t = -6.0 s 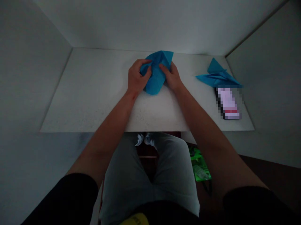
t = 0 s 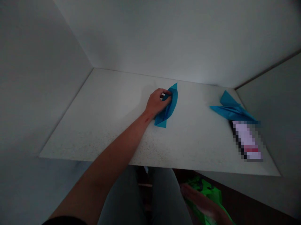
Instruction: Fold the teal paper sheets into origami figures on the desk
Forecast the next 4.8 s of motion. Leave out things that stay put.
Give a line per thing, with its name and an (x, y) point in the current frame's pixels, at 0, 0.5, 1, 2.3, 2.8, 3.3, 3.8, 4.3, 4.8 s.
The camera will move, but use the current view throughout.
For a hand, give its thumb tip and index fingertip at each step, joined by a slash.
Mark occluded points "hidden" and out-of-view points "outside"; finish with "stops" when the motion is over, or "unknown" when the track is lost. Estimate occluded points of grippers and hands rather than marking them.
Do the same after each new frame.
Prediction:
teal paper sheet: (168, 107) (169, 106) (170, 108) (170, 102) (170, 102) (174, 95) (173, 86) (171, 89) (158, 102)
left hand: (170, 96)/(171, 94) (171, 96)/(168, 94) (165, 96)/(163, 93) (169, 92)/(164, 93) (158, 81)/(156, 88) (161, 82)/(154, 84) (159, 81)/(159, 83) (146, 77)/(143, 81) (156, 89)/(144, 82)

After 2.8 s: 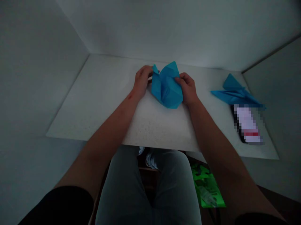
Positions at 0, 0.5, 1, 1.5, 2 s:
teal paper sheet: (167, 86) (172, 79) (171, 68) (168, 72) (155, 87)
left hand: (153, 63)/(152, 71) (156, 63)/(151, 68) (155, 63)/(156, 66) (141, 59)/(139, 65) (152, 72)/(139, 65)
right hand: (175, 74)/(178, 80) (184, 68)/(183, 73) (190, 66)/(185, 69) (199, 69)/(202, 71) (179, 81)/(185, 81)

